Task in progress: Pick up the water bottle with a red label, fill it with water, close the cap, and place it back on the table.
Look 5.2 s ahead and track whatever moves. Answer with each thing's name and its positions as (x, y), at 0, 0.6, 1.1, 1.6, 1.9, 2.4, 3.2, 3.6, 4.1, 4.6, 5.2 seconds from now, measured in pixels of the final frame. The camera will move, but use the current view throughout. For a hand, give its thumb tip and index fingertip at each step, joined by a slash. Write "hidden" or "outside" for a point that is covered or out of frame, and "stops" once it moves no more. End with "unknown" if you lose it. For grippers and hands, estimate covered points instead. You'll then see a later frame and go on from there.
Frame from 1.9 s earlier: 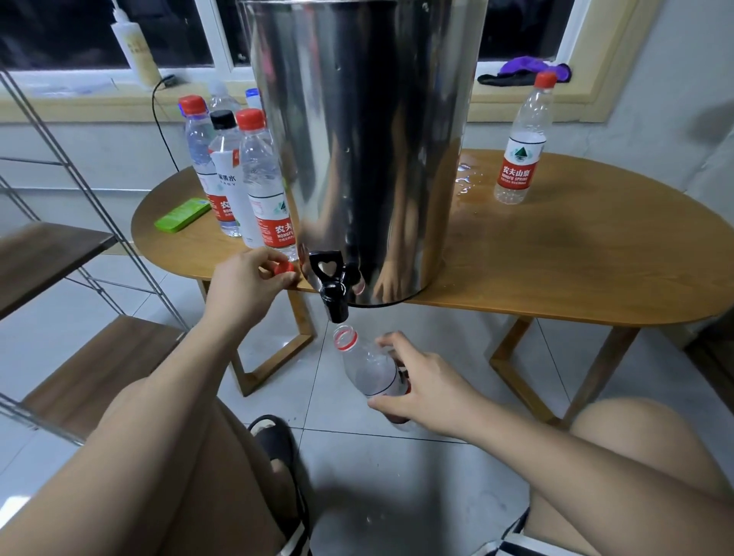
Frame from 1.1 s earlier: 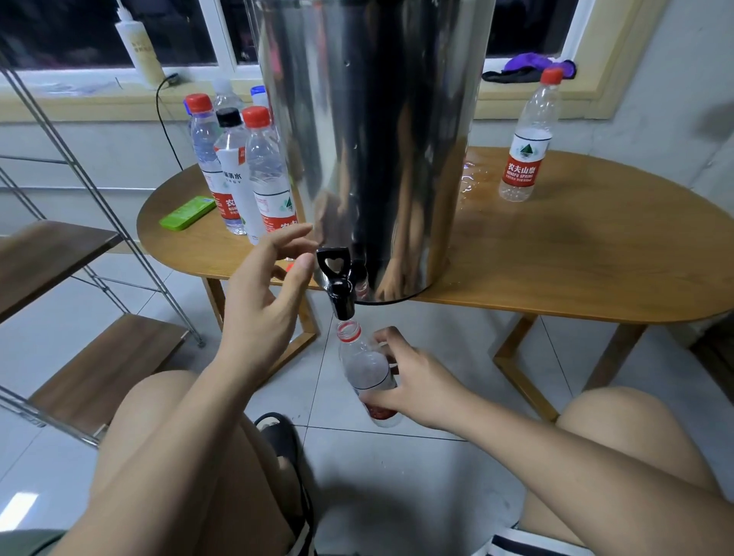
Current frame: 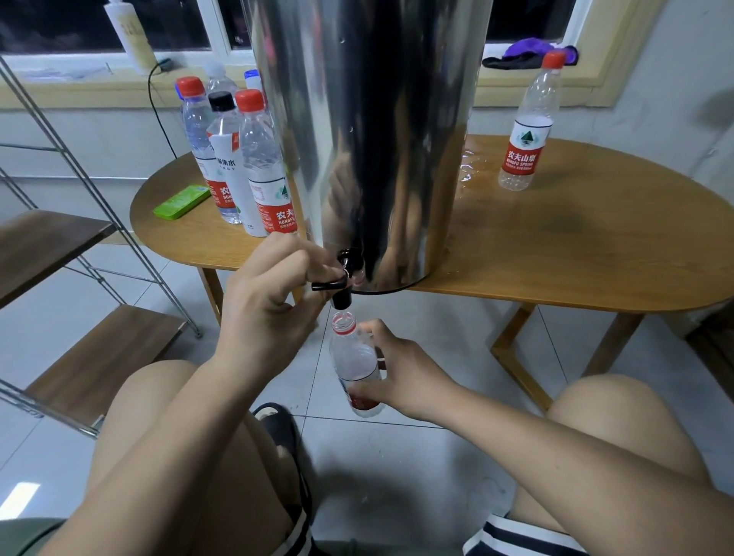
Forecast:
black dispenser tap lever: (329, 282) (334, 298) stops
left hand: (331, 276)/(321, 283) (315, 280)/(319, 270) (321, 281)/(333, 268) stops

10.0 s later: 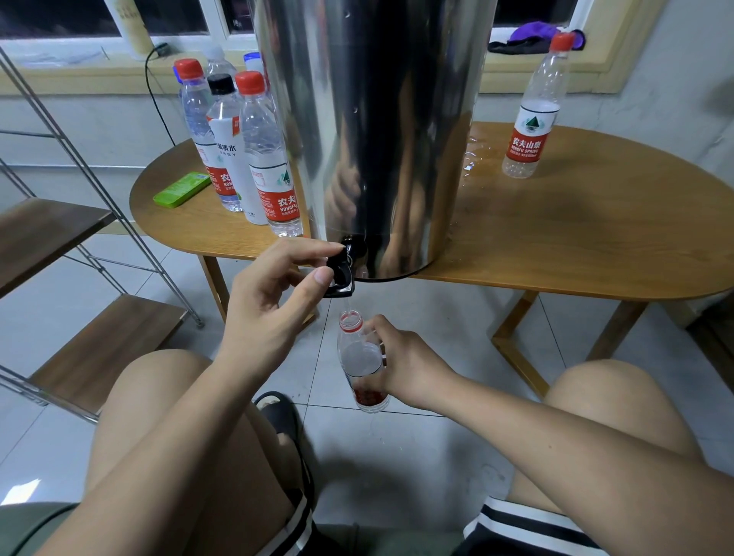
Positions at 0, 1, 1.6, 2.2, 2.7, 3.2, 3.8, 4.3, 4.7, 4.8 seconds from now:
left hand: (321, 269)/(333, 255) (323, 268)/(335, 255) (324, 268)/(336, 253) (326, 272)/(335, 252) (328, 274)/(333, 252) (339, 283)/(338, 251) (342, 284)/(339, 250) (347, 290)/(337, 252) stops

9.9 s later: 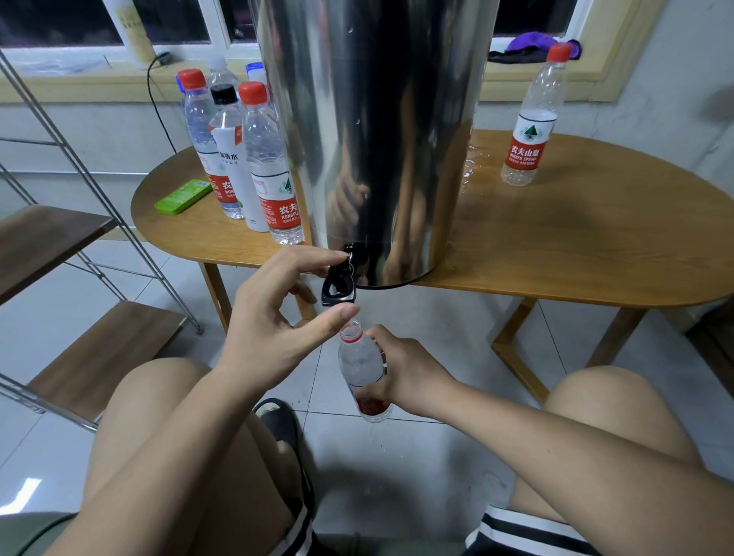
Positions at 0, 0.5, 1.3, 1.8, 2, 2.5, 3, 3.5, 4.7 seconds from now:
red bottle cap: hidden hidden hidden hidden hidden (300, 255) (293, 255) (328, 310) (344, 340)
black dispenser tap lever: (338, 292) (338, 292) (337, 294) (337, 292) (335, 250) (335, 244) stops
left hand: (350, 300)/(339, 261) (349, 300)/(338, 261) (355, 303)/(341, 275) (349, 295)/(341, 275) (330, 251)/(337, 243) (295, 248)/(299, 240) (293, 260)/(291, 253) (334, 315)/(330, 299) (363, 351)/(355, 331)
right hand: (352, 391)/(364, 347) (354, 391)/(363, 345) (354, 393)/(361, 344) (353, 392)/(361, 343) (352, 390)/(362, 342) (351, 390)/(362, 345) (353, 392)/(363, 345) (358, 394)/(368, 351) (359, 405)/(367, 359)

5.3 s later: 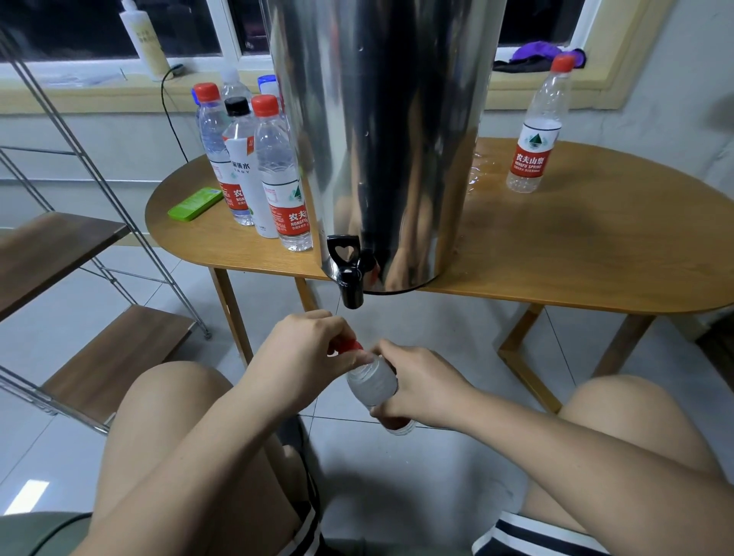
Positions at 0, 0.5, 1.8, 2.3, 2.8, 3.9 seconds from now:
clear water bottle with red label: (375, 386) (378, 379) (269, 284) (237, 196) (247, 178) (247, 177)
red bottle cap: (346, 345) (362, 339) (226, 212) (210, 115) (225, 104) (224, 104)
left hand: (375, 355)/(355, 339) (372, 357)/(362, 317) (305, 325)/(280, 281) (260, 222)/(230, 203) (270, 208)/(239, 186) (414, 336)/(404, 331)
right hand: (371, 412)/(375, 365) (371, 401)/(380, 355) (400, 374)/(405, 343) (399, 385)/(401, 359) (395, 384)/(397, 356) (511, 199)/(522, 198)

